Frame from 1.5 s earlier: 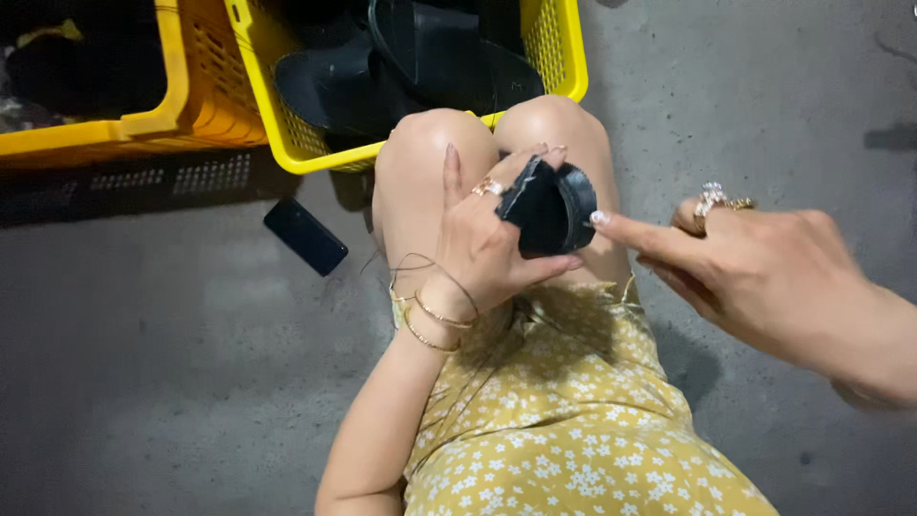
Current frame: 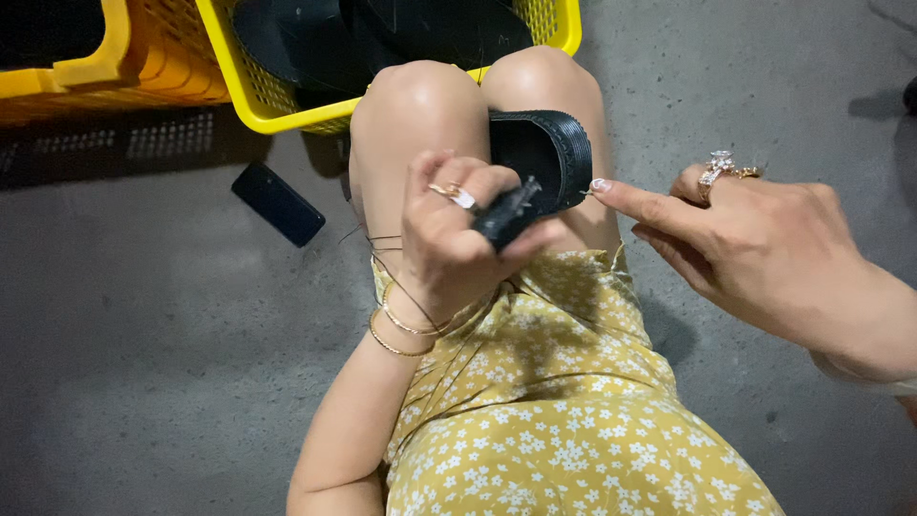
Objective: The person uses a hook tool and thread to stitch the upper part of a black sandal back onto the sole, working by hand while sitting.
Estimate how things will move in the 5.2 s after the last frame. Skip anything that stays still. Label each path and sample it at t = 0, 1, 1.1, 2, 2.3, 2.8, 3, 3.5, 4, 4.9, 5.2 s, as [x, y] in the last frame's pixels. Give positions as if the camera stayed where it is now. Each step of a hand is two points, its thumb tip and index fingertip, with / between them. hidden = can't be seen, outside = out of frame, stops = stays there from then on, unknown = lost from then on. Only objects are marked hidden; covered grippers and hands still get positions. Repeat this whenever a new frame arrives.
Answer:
black sandal: [542, 161] [553, 166] [556, 154] [554, 141] [558, 144] [559, 144] [561, 143] [552, 153] [552, 153] [567, 149] [550, 158]
wooden-handled hook tool: [638, 212] [637, 215] [640, 210] [661, 182] [655, 184] [622, 184] [605, 178] [618, 196] [624, 199] [858, 232] hidden
black thread: [387, 244] [389, 235] [392, 229] [389, 221] [392, 218] [392, 218] [392, 217] [387, 226] [389, 226] [654, 197] [473, 206]
left hand: [557, 220]/[517, 191] [580, 210]/[550, 117] [579, 189]/[547, 98] [581, 183]/[537, 80] [581, 193]/[550, 88] [586, 192]/[555, 96] [584, 191]/[551, 102] [537, 234]/[520, 234] [547, 208]/[541, 145] [570, 192]/[586, 137] [439, 95]/[410, 109]
right hand: [651, 223]/[606, 189] [647, 226]/[604, 194] [644, 221]/[609, 185] [665, 191]/[603, 166] [680, 200]/[589, 154] [628, 190]/[578, 151] [611, 193]/[580, 147] [614, 204]/[599, 156] [624, 190]/[601, 161] [838, 227]/[747, 201] [718, 253]/[665, 200]

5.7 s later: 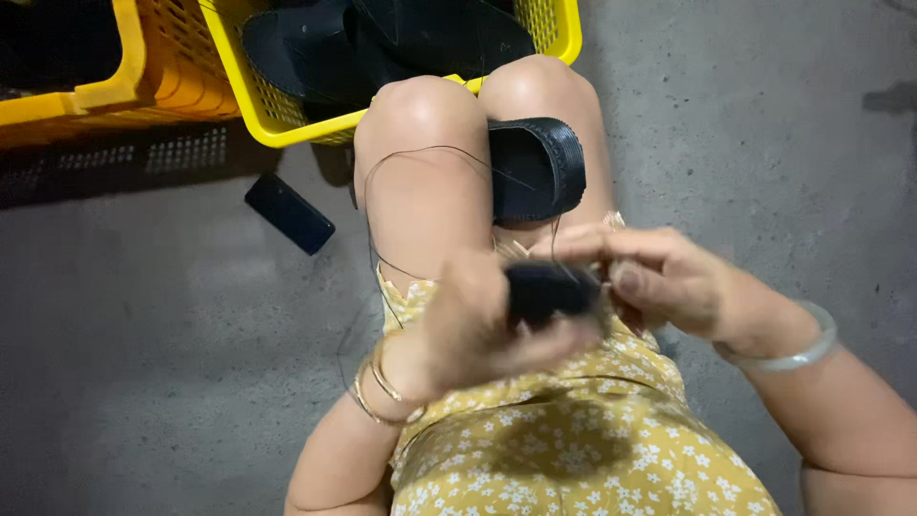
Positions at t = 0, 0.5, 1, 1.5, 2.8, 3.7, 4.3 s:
black sandal: [536, 169] [536, 169] [536, 169] [536, 169] [553, 182] [552, 167] [543, 175]
black thread: [436, 149] [616, 217] [436, 190] [425, 193] [390, 190] [390, 190] [388, 199]
left hand: [587, 327]/[568, 309] [467, 292]/[491, 290] [225, 91]/[274, 91] [260, 159]/[277, 163] [585, 221]/[547, 135] [580, 204]/[546, 123] [519, 208]/[506, 219]
right hand: [618, 281]/[543, 266] [865, 64]/[855, 42] [674, 200]/[679, 232] [699, 174]/[681, 134] [670, 234]/[616, 198] [628, 203]/[567, 167] [616, 215]/[601, 178]

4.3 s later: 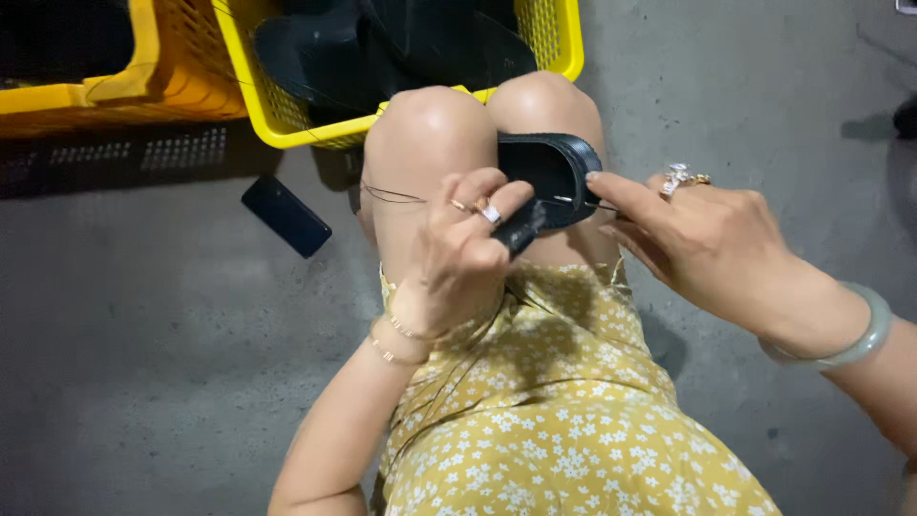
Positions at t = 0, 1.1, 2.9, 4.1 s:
black sandal: [549, 176] [566, 179] [557, 206] [529, 206]
wooden-handled hook tool: [622, 212] [683, 231] hidden [751, 221]
black thread: [397, 195] [414, 217] hidden [642, 246]
left hand: [526, 207]/[512, 218] [577, 207]/[572, 160] [576, 254]/[578, 182] [567, 271]/[508, 236]
right hand: [614, 220]/[602, 183] [695, 246]/[631, 203] unknown

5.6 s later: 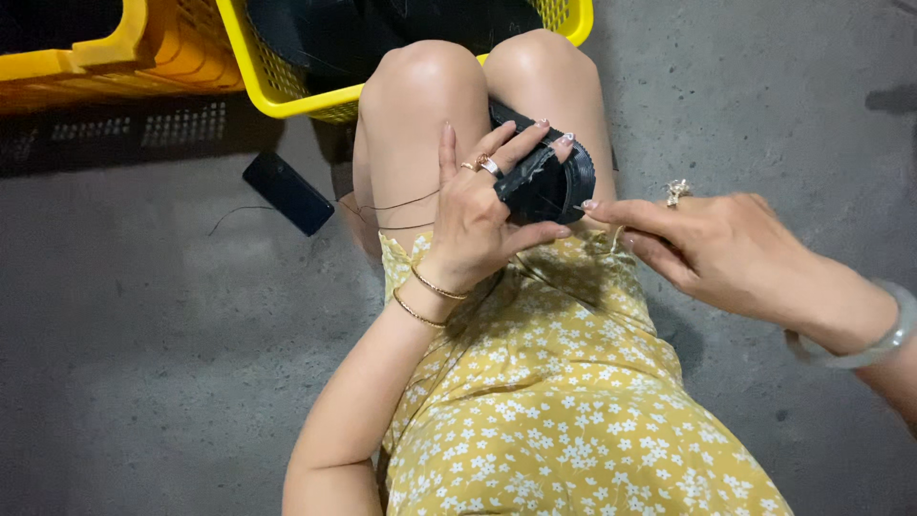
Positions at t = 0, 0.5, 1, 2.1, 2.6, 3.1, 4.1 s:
black sandal: [549, 172] [546, 173] [559, 176] [559, 176] [561, 170] [539, 191] [539, 191]
wooden-handled hook tool: [630, 228] [601, 213] [614, 223] [637, 236] [706, 232] [724, 299] hidden
black thread: [401, 205] [401, 205] [443, 201] [410, 209] [417, 202] [373, 208] hidden
left hand: [570, 230]/[561, 148] [571, 231]/[555, 145] [545, 297]/[551, 282] [555, 238]/[546, 146] [579, 217]/[598, 164] [478, 154]/[466, 151] [493, 296]/[471, 295]
right hand: [633, 243]/[594, 213] [605, 234]/[614, 225] [622, 230]/[637, 216] [636, 235]/[602, 200] [713, 247]/[647, 199] [736, 313]/[677, 262] unknown

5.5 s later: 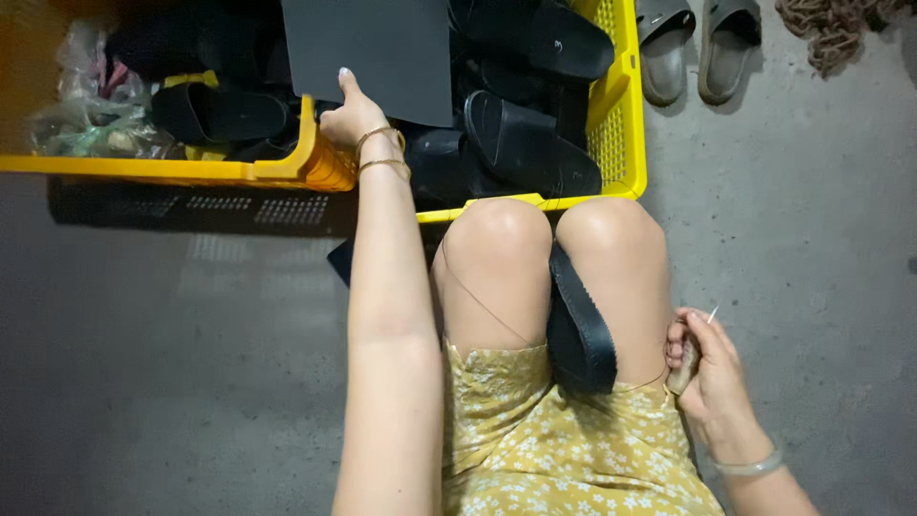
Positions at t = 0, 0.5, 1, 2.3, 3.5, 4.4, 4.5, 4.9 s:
wooden-handled hook tool: [688, 358] [906, 288] [693, 338] [677, 321] [725, 338] [660, 347] stops
dark gray sandpaper sheet: [370, 50] [449, 125] [555, 227] [541, 273] [539, 276] [561, 281] [546, 280] [548, 266]
right hand: [698, 312]/[690, 315] [844, 253]/[873, 190] [641, 333]/[656, 346] [671, 322]/[684, 309] [707, 326]/[718, 322] [617, 344]/[651, 365] [616, 344]/[647, 365] [648, 359]/[652, 335]

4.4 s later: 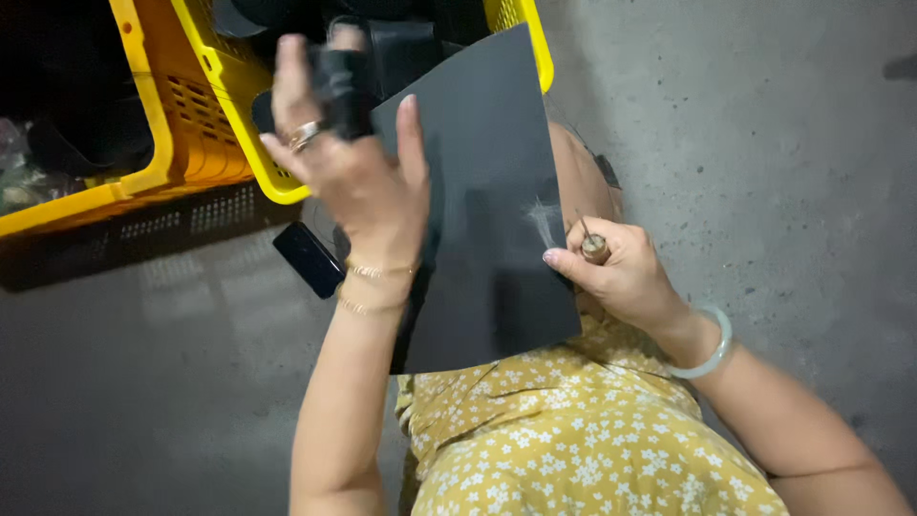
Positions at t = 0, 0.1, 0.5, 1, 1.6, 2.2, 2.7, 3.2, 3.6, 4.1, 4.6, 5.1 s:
wooden-handled hook tool: [593, 247] [593, 248] [597, 243] [583, 242] [592, 245] [598, 240] [603, 247] [603, 253] [601, 229] [604, 239] [647, 258] [584, 280]
dark gray sandpaper sheet: [476, 208] [461, 212] [453, 196] [452, 197] [449, 195] [453, 205] [449, 206] [449, 207] [449, 200] [452, 207] [455, 204] [423, 212]
left hand: [448, 125]/[376, 63] [498, 165]/[426, 96] [556, 262]/[534, 172] [549, 263]/[526, 165] [549, 262]/[524, 163] [551, 267]/[527, 171] [547, 268]/[523, 170] [546, 269]/[524, 170] [548, 267]/[523, 169] [548, 268]/[524, 170] [557, 269]/[514, 164] [566, 258]/[558, 267]
right hand: [550, 256]/[587, 268] [549, 257]/[584, 269] [582, 262]/[584, 236] [579, 258]/[585, 233] [580, 243]/[591, 234] [571, 235]/[585, 233] [576, 243]/[589, 233] [578, 242]/[591, 235] [571, 229]/[586, 224] [576, 235]/[587, 233] [619, 265]/[627, 250] [588, 295]/[594, 264]

